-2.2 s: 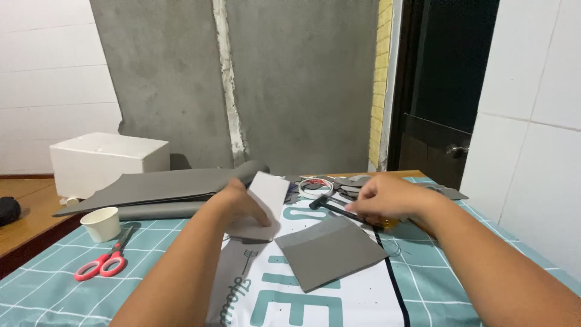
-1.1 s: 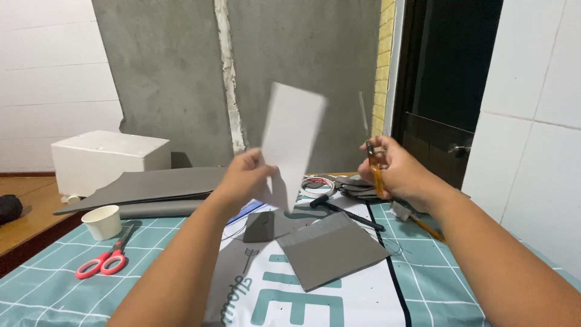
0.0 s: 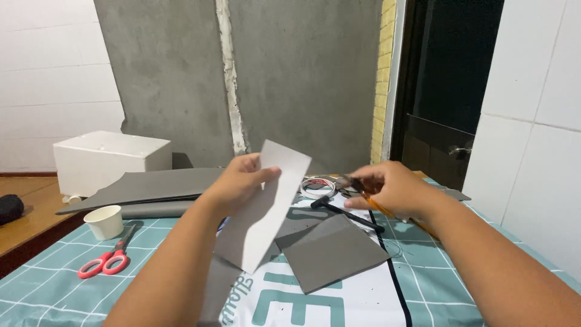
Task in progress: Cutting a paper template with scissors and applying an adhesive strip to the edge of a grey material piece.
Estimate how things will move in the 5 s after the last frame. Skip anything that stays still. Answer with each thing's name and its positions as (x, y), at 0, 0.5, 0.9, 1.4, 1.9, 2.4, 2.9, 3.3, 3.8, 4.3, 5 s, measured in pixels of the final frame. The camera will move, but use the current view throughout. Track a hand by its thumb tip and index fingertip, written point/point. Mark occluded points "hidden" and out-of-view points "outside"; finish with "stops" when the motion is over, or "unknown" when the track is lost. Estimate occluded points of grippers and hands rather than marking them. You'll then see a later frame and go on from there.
white paper sheet: (264, 205) (258, 198) (266, 204) (275, 209) stops
orange-handled scissors: (360, 191) (350, 192) stops
left hand: (280, 174)/(280, 172) (270, 168)/(271, 166) (280, 174)/(279, 172) (293, 179)/(290, 182) (297, 181)/(293, 183) (292, 180)/(288, 184) (296, 180)/(294, 181) stops
right hand: (345, 209)/(343, 190) (345, 216)/(342, 201) (344, 214)/(341, 202) (343, 216)/(339, 204) (345, 218)/(339, 205) (344, 218)/(339, 205) (344, 217)/(340, 208) (344, 217)/(340, 209) (346, 217)/(342, 211) (346, 216)/(344, 211) (351, 219)/(348, 210)

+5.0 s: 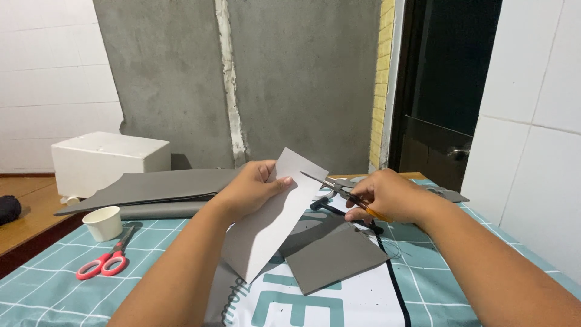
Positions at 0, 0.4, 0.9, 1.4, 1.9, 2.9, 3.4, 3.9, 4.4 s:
white paper sheet: (275, 213) (269, 206) (267, 206) (266, 199) (289, 231) (287, 199) (288, 202) (296, 214) (342, 149)
orange-handled scissors: (346, 194) (347, 194) (351, 195) (362, 195) (363, 169) (349, 195) (346, 195) (371, 163) (414, 135)
left hand: (293, 183)/(293, 178) (290, 175)/(290, 170) (285, 174)/(285, 167) (280, 164)/(275, 156) (329, 218)/(324, 185) (311, 176)/(304, 147) (305, 178)/(290, 125) (317, 208)/(299, 134) (274, 137)/(263, 141)
right hand: (350, 221)/(347, 211) (340, 220)/(344, 208) (346, 217)/(344, 209) (345, 214)/(346, 206) (342, 194)/(342, 183) (332, 214)/(336, 212) (333, 215)/(332, 207) (349, 174)/(347, 172) (373, 142)/(389, 134)

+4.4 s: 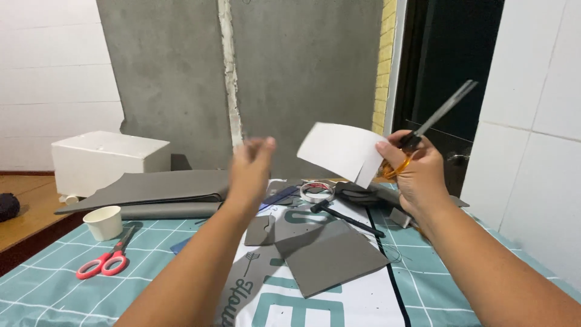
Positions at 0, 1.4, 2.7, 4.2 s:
white paper sheet: (341, 152) (262, 97) (279, 105) (276, 107)
orange-handled scissors: (413, 139) (331, 200) (334, 195) (333, 193)
left hand: (274, 139)/(264, 142) (268, 138)/(274, 142) (281, 148)/(287, 145) (300, 162)/(291, 141)
right hand: (372, 145)/(389, 138) (321, 221)/(320, 215) (325, 214)/(323, 211) (326, 213)/(324, 212)

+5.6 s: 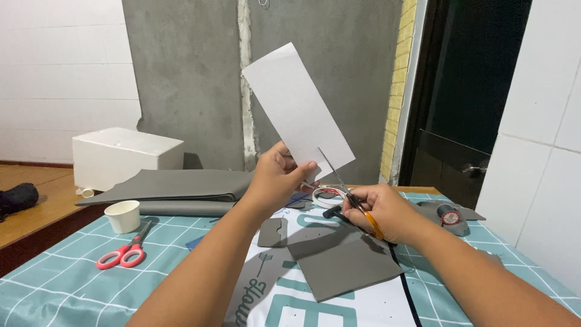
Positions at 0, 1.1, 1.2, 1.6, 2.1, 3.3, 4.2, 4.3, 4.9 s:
white paper sheet: (297, 113) (276, 124) (256, 124) (285, 136) (294, 141) (303, 149) (299, 144) (310, 149) (314, 145)
orange-handled scissors: (351, 199) (354, 202) (356, 200) (354, 192) (358, 187) (365, 183) (395, 161) (401, 158) (396, 161)
left hand: (319, 168)/(311, 148) (291, 142)/(288, 142) (283, 139)/(279, 144) (317, 151)/(313, 157) (326, 156)/(328, 161) (335, 164)/(340, 172) (329, 163)/(327, 166) (339, 168)/(335, 171) (333, 166)/(335, 171)
right hand: (345, 215)/(343, 216) (344, 222)/(342, 222) (346, 220)/(344, 220) (339, 209)/(343, 209) (341, 203)/(344, 203) (349, 196)/(346, 193) (359, 173)/(371, 158) (366, 169)/(380, 156) (365, 175)/(377, 162)

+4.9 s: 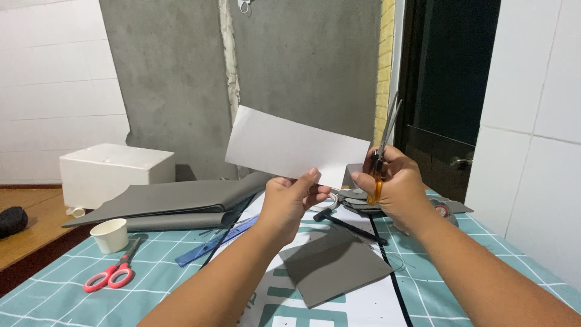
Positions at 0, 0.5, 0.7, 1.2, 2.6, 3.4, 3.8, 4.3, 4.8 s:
white paper sheet: (297, 150) (273, 147) (250, 147) (282, 149) (290, 155) (292, 156) (292, 156) (251, 147) (288, 146)
orange-handled scissors: (379, 161) (372, 168) (345, 197) (351, 191) (353, 186) (354, 185) (354, 186) (365, 179) (380, 161)
left hand: (318, 170)/(320, 175) (300, 161)/(304, 166) (282, 155)/(286, 162) (313, 166)/(313, 169) (321, 169)/(330, 174) (324, 171)/(332, 176) (323, 171)/(332, 177) (287, 159)/(290, 163) (314, 165)/(317, 174)
right hand: (349, 177)/(360, 163) (344, 183)/(349, 174) (330, 221)/(333, 215) (335, 212)/(338, 208) (338, 201)/(339, 196) (338, 199)/(341, 196) (333, 202)/(336, 196) (340, 195)/(343, 175) (350, 177)/(361, 160)

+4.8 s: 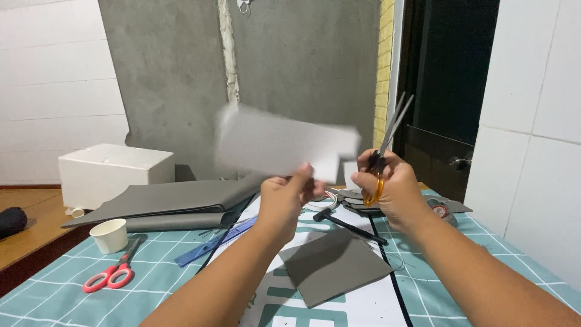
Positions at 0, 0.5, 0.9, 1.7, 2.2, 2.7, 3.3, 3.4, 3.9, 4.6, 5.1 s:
white paper sheet: (287, 146) (215, 142) (236, 144) (326, 172) (465, 172) (449, 209) (454, 213) stops
orange-handled scissors: (379, 161) (357, 184) (352, 233) (343, 251) (343, 251) (343, 251) (342, 253) (344, 253) (354, 248) (369, 240) (369, 240)
small white paper strip: (350, 174) (325, 254) (325, 254) (325, 254) (325, 254) (325, 254) (326, 253) (328, 255) (317, 243) (325, 222) (336, 200)
left hand: (313, 166)/(316, 174) (255, 150)/(257, 159) (271, 153)/(274, 162) (325, 202)/(323, 192) (307, 188)/(312, 203) (306, 201)/(303, 215) (322, 254)/(321, 237) (322, 255)/(321, 238) (310, 250)/(312, 237) (325, 233)/(323, 216) (330, 233)/(324, 215)
right hand: (349, 177)/(360, 161) (330, 198)/(338, 189) (337, 245)/(341, 219) (353, 182)/(349, 175) (492, 171)/(490, 166) (460, 212)/(482, 228) (335, 258)/(358, 240) (339, 258)/(361, 238) (329, 235)/(328, 227) (335, 225)/(334, 222) (343, 197)/(342, 196)

